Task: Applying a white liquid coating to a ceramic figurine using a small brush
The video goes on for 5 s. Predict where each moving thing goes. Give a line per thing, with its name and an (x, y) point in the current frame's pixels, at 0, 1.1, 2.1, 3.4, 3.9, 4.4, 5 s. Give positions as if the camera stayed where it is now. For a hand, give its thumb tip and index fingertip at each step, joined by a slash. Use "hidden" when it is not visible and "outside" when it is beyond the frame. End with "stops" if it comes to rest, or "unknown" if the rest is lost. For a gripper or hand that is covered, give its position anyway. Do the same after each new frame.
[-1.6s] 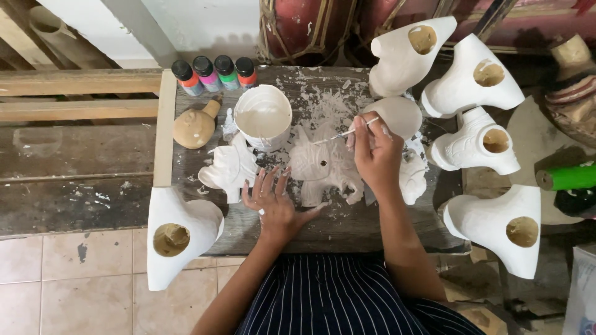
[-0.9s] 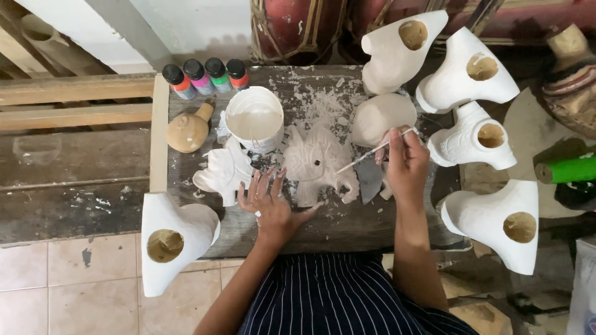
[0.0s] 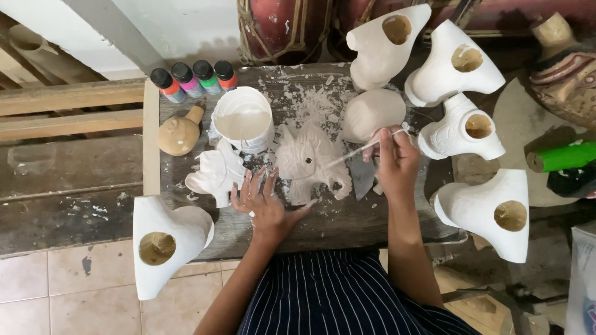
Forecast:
small thin paintbrush: (367, 146) (359, 134) (365, 135) (387, 157) (381, 159) (368, 141) (248, 114)
left hand: (318, 196)/(278, 172) (318, 199)/(277, 171) (317, 200)/(275, 171) (320, 197)/(276, 173) (320, 196)/(278, 173) (321, 196)/(279, 172) (303, 210)/(263, 185)
right hand: (388, 132)/(375, 144) (371, 118)/(364, 133) (387, 122)/(372, 132) (409, 150)/(397, 158) (404, 154)/(387, 160) (387, 135)/(371, 140) (250, 120)/(257, 118)

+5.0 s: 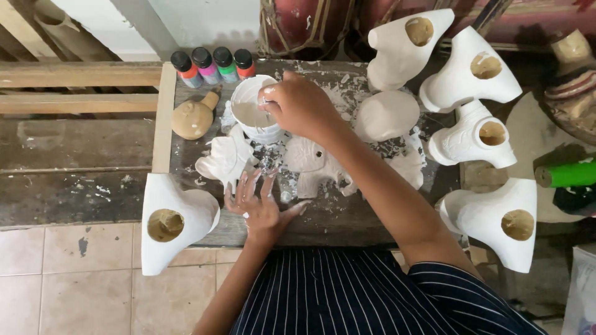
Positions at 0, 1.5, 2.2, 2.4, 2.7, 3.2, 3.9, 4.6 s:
small thin paintbrush: (264, 102) (343, 187) (336, 187) (334, 185) (328, 188) (338, 180) (348, 186) (326, 185)
right hand: (266, 109)/(272, 108) (360, 178)/(355, 185) (347, 179)/(339, 187) (342, 178)/(335, 186) (335, 180)/(329, 190) (351, 171)/(343, 179) (364, 175)/(357, 186) (324, 178)/(318, 184)

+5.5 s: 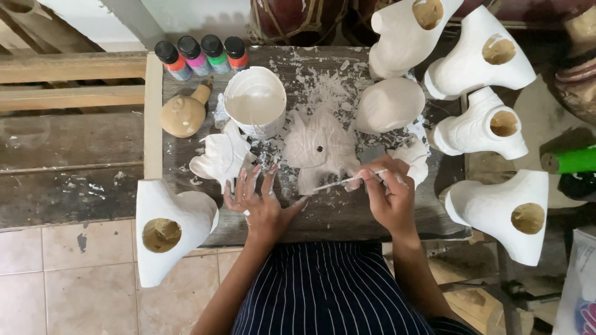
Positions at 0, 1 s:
small thin paintbrush: (350, 180) (380, 156)
right hand: (367, 168)/(360, 176) (400, 150)/(386, 156)

